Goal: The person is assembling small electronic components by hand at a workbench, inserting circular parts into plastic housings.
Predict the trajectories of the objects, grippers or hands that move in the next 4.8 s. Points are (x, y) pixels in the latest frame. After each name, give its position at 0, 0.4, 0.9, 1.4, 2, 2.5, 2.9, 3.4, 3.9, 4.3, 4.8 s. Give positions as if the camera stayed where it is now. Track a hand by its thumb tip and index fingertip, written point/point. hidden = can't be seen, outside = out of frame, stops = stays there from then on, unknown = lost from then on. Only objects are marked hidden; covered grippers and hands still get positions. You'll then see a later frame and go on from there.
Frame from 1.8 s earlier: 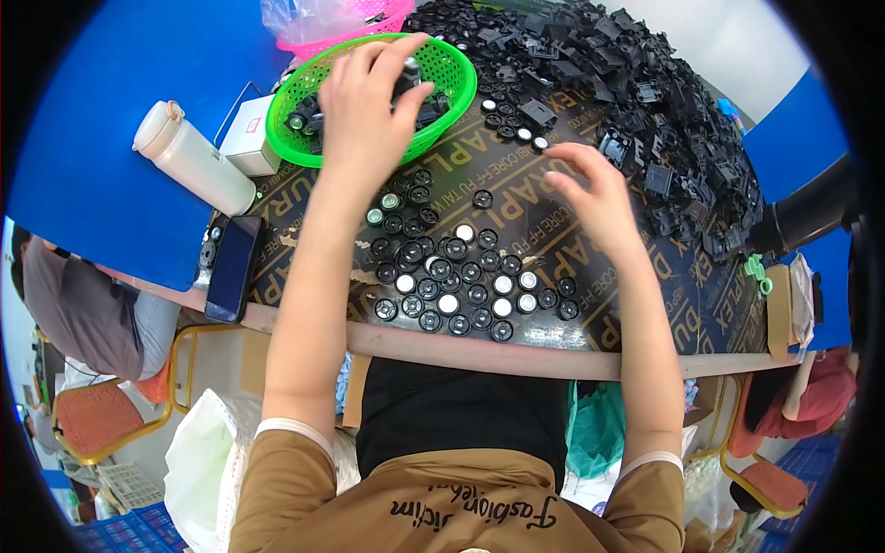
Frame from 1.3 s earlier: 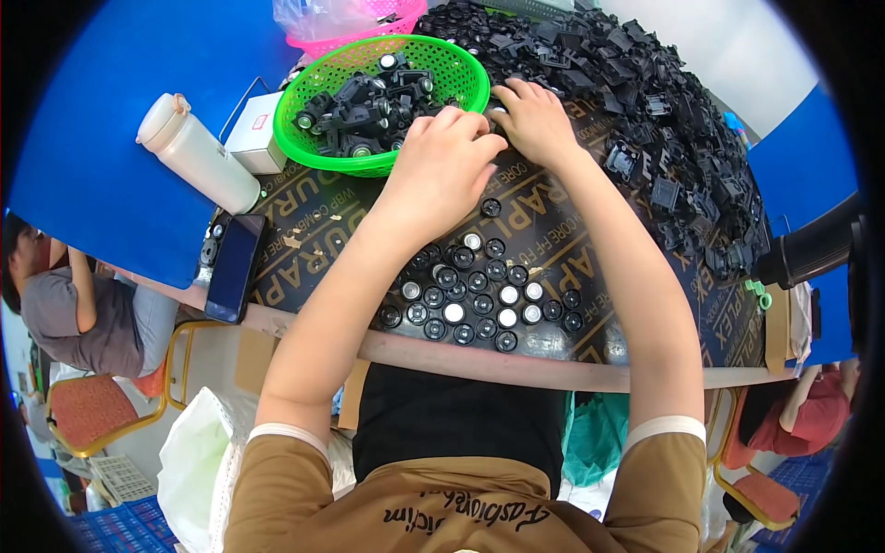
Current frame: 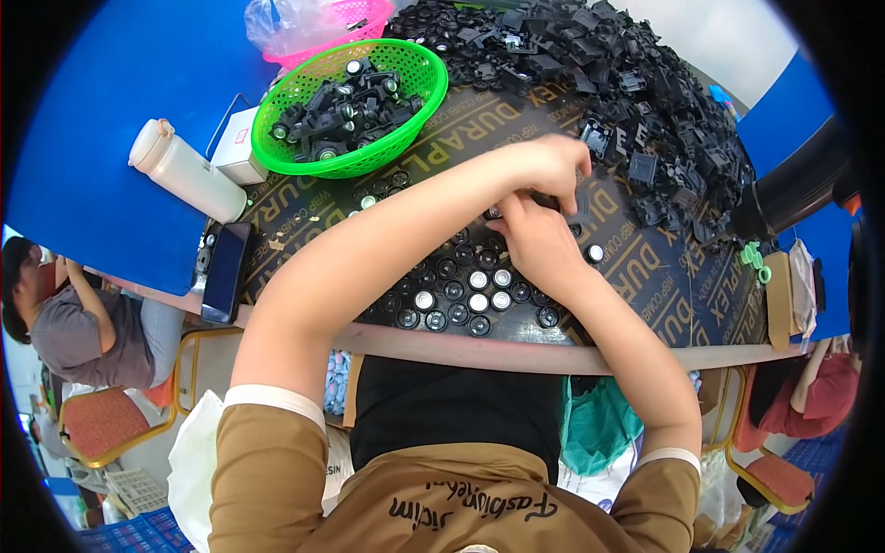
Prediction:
black plastic housing: hidden (483, 153) (491, 171) (500, 176) (500, 185) (503, 178) (475, 174) (470, 171) (475, 179) (474, 173) hidden
handful of black and silver wheels: hidden (553, 190) (540, 151) (536, 178) (532, 186) (520, 174) (536, 175) (527, 181) (481, 199) (500, 191) hidden
left hand: (568, 212)/(583, 173) (487, 148)/(498, 133) (495, 155)/(510, 140) (511, 208)/(514, 154) (515, 216)/(516, 162) (520, 198)/(519, 151) (461, 136)/(489, 152) (450, 133)/(478, 152) (463, 143)/(492, 156) (456, 138)/(468, 138) (402, 64)/(369, 12)
right hand: (500, 223)/(497, 196) (559, 162)/(533, 168) (548, 148)/(532, 134) (532, 174)/(524, 159) (527, 182)/(525, 159) (526, 169)/(523, 165) (541, 161)/(528, 162) (519, 168)/(504, 156) (485, 208)/(485, 183) (485, 195)/(496, 165) (616, 149)/(622, 131)

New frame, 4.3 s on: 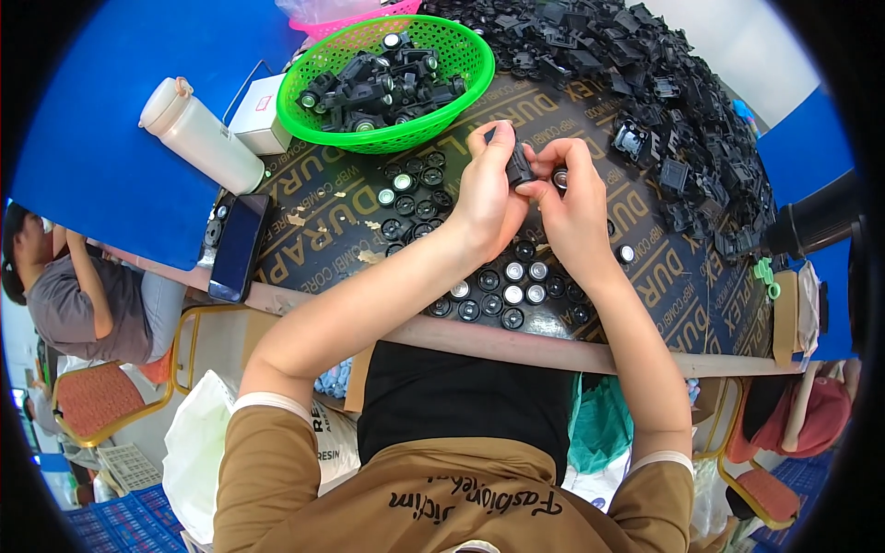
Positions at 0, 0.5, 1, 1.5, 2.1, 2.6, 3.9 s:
black plastic housing: (629, 141) (630, 141) (589, 151) (503, 151) (542, 166) (542, 167) (544, 196)
black plastic housing: hidden hidden hidden (578, 160) (591, 175) stops
handful of black and silver wheels: hidden hidden hidden hidden (611, 217) (600, 131) (563, 191)
left hand: (502, 122)/(512, 124) (464, 37)/outside (568, 187)/(560, 169) (524, 145)/(527, 128) (566, 193)/(560, 149) (568, 193)/(556, 145) (563, 216)/(568, 163)
right hand: (525, 184)/(541, 155) (650, 152)/(657, 136) (610, 168)/(610, 160) (581, 175)/(587, 146) (601, 221)/(611, 216) (605, 117)/(593, 116) (562, 174)/(545, 172)

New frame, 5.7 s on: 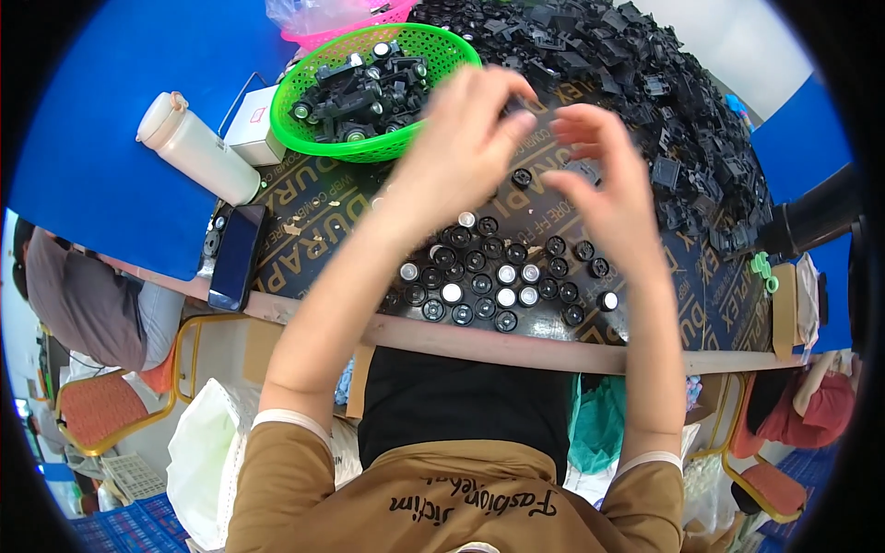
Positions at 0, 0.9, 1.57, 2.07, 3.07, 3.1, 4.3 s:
black plastic housing: (584, 171) (570, 154) (511, 162) (529, 185) (533, 196) (533, 185) (511, 169)
handful of black and silver wheels: (607, 301) (609, 296) (596, 333) (559, 179) (554, 191) (554, 178) (515, 203)
left hand: (524, 121)/(520, 95) (573, 184)/(569, 136) (535, 189)/(525, 144) (549, 213)/(547, 158) (554, 220)/(551, 162) (558, 209)/(551, 148) (479, 135)/(514, 139)
right hand: (549, 171)/(562, 114) (618, 297)/(616, 281) (591, 340)/(597, 325) (569, 174)/(560, 167) (559, 176)/(540, 177) (561, 165)/(540, 167) (521, 212)/(524, 190)

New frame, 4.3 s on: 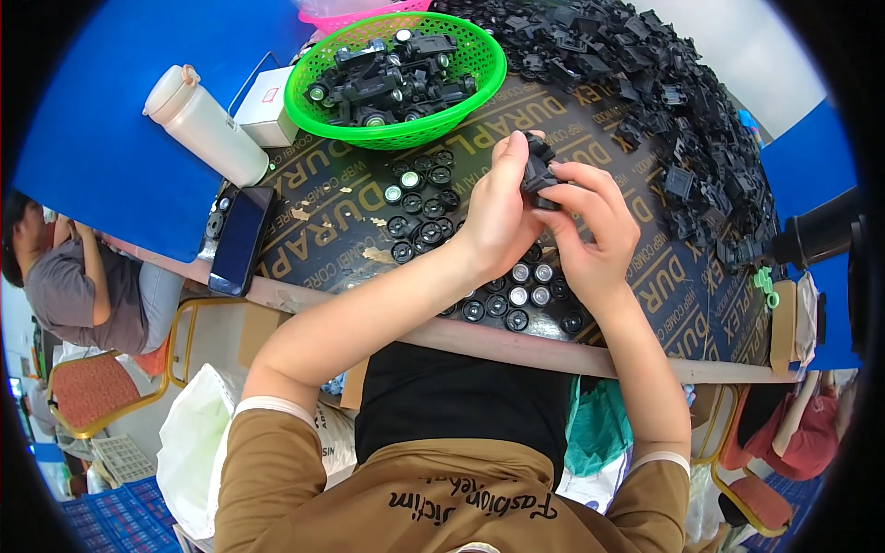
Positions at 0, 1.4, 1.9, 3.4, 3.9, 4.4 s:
black plastic housing: hidden hidden hidden (587, 207) (562, 163) (542, 142)
bunch of black plastic housings: (698, 207) (693, 186) (597, 173) (625, 183) (625, 183) hidden
left hand: (506, 131)/(539, 139) (470, 98)/(445, 111) (484, 116)/(461, 128) (584, 205)/(572, 188) (569, 166)/(563, 156) (522, 104)/(558, 131)
right hand: (542, 212)/(548, 190) (720, 165)/(735, 156) (622, 145)/(630, 119) (560, 303)/(557, 273) (563, 273)/(561, 256) (611, 169)/(598, 181)

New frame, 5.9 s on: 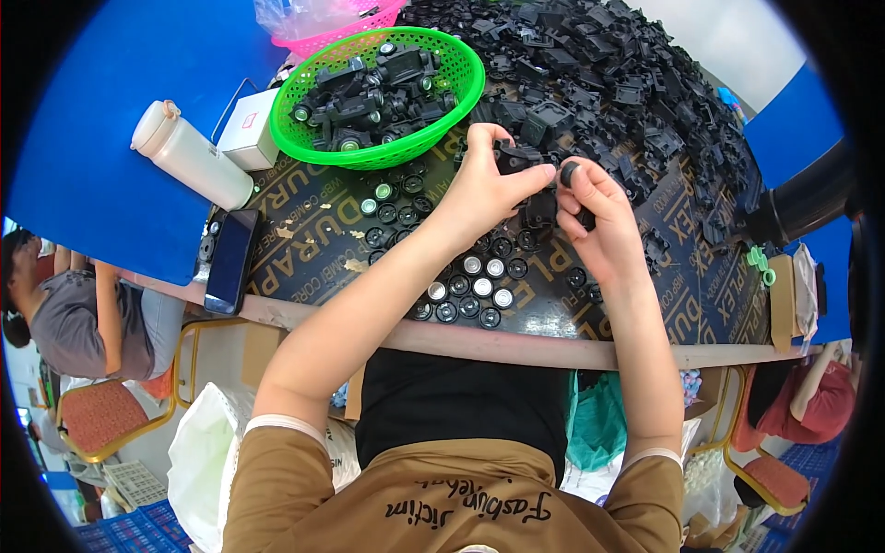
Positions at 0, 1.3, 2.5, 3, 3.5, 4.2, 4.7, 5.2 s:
black plastic housing: (519, 162) (540, 192) (502, 160) (499, 167) (502, 170) (518, 180) hidden hidden
handful of black and silver wheels: (574, 182) (568, 198) (582, 211) (567, 200) (555, 186) (524, 197) hidden hidden
left hand: (553, 175)/(525, 152) (557, 228)/(551, 174) (493, 114)/(523, 131) (487, 127)/(517, 145) (488, 126)/(518, 147) (494, 139)/(518, 152) (457, 88)/(444, 46) (554, 214)/(558, 160)
right hand: (579, 169)/(563, 167) (569, 190)/(564, 178) (575, 170)/(561, 166) (571, 168)/(553, 167) (557, 188)/(547, 171) (538, 202)/(527, 166) (617, 154)/(611, 146) (599, 166)/(618, 136)

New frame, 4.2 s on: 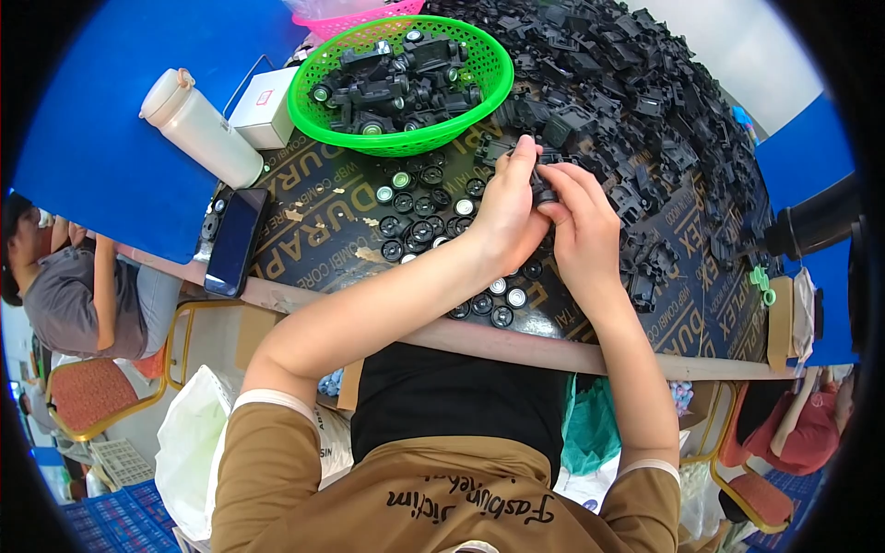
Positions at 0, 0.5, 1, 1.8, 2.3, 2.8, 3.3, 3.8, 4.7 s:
black plastic housing: (557, 212) (557, 212) (569, 205) (539, 154) (559, 173) (552, 170) (561, 193) (561, 167) (528, 161)
handful of black and silver wheels: hidden hidden (634, 180) (618, 176) (608, 173) (586, 176) (578, 191) (580, 164) (534, 190)
left hand: (518, 137)/(541, 152) (487, 81)/(478, 38) (571, 217)/(579, 164) (544, 132)/(540, 107) (562, 186)/(581, 151) (561, 202)/(573, 148) (557, 214)/(585, 166) (578, 193)/(579, 134) (512, 121)/(545, 142)
right hand: (557, 204)/(551, 167) (640, 164)/(634, 155) (621, 174)/(641, 147) (587, 290)/(589, 272) (618, 168)/(603, 153) (588, 175)/(581, 156) (579, 188)/(564, 172) (592, 163)/(571, 156) (535, 199)/(538, 179)

